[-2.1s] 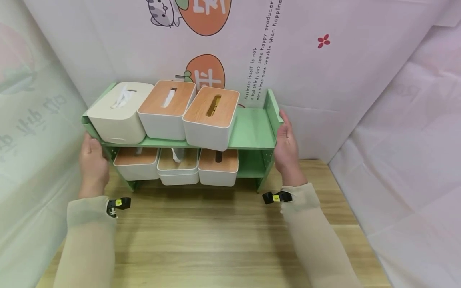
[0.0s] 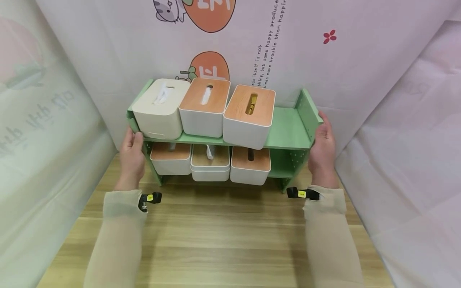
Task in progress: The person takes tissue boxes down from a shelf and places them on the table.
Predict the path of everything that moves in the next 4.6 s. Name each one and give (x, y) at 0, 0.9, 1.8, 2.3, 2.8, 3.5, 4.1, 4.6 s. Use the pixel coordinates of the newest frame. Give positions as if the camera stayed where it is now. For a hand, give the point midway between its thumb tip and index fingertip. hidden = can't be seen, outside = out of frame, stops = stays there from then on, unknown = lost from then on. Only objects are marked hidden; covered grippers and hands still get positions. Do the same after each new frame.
wood-lidded tissue box with yellow pack inside: (249, 115) (249, 115) (249, 115) (249, 115) (249, 115) (253, 115) (257, 115) (261, 115)
left hand: (140, 123) (135, 109) (142, 98) (142, 102) stops
right hand: (328, 116) (329, 116) (328, 116) (329, 116) (289, 111) (250, 123) (245, 120) (249, 122)

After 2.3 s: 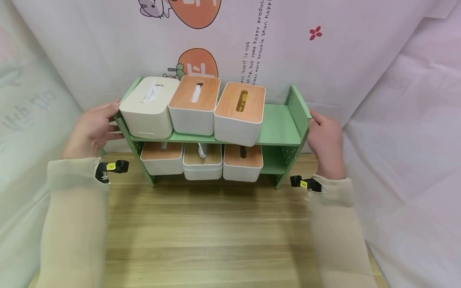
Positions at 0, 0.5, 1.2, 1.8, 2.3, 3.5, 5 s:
wood-lidded tissue box with yellow pack inside: (240, 113) (240, 113) (243, 112) (247, 112) (250, 112) (260, 112) (274, 111)
right hand: (317, 111) (277, 107) (239, 120) (235, 117) (238, 120) (254, 119) (273, 116)

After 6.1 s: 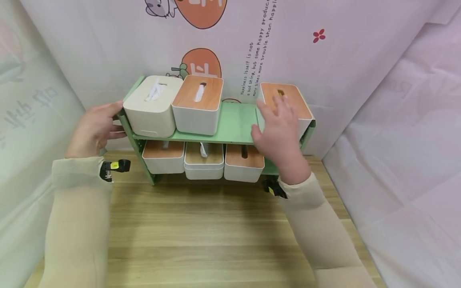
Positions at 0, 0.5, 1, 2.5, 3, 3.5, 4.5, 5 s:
wood-lidded tissue box with white tissue: (198, 104) (198, 104) (199, 104) (221, 106) (232, 106) (237, 106) stops
right hand: (260, 112) (211, 117) (210, 118) (223, 119) (236, 118) (240, 119) (258, 109) (270, 116)

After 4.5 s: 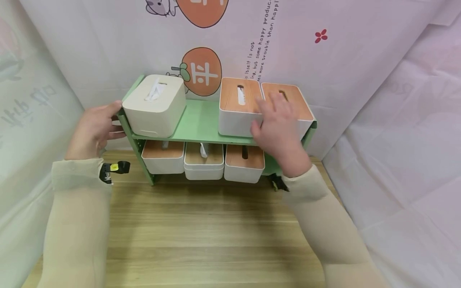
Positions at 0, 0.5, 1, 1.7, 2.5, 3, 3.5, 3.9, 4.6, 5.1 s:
wood-lidded tissue box with yellow pack inside: (285, 112) (284, 111) (284, 114) (286, 119) (289, 125) (289, 126) (289, 129) (290, 129) (292, 135) (296, 144)
right hand: (260, 109) (272, 116) (274, 118) (281, 124) (304, 118) (321, 132) (315, 137) (313, 133) (317, 140) (323, 153)

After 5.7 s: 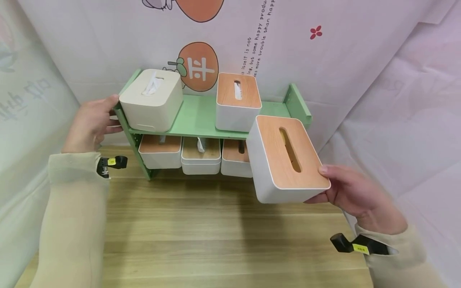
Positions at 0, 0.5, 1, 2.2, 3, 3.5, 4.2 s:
wood-lidded tissue box with yellow pack inside: (287, 159) (272, 181) (259, 202) (245, 222) (247, 218) stops

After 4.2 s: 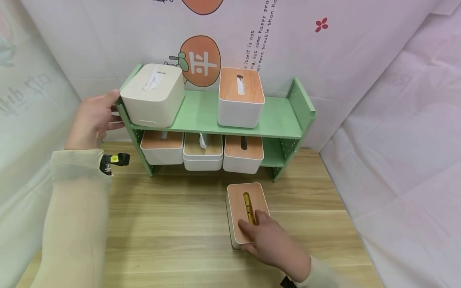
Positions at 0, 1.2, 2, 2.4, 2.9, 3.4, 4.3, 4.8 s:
wood-lidded tissue box with yellow pack inside: (249, 214) (271, 213) (296, 207) (309, 205) (319, 206) (325, 203) (329, 201) (330, 200)
right hand: (245, 233) (261, 225) (293, 223) (306, 220) (313, 214) (320, 209) (327, 207) (328, 207)

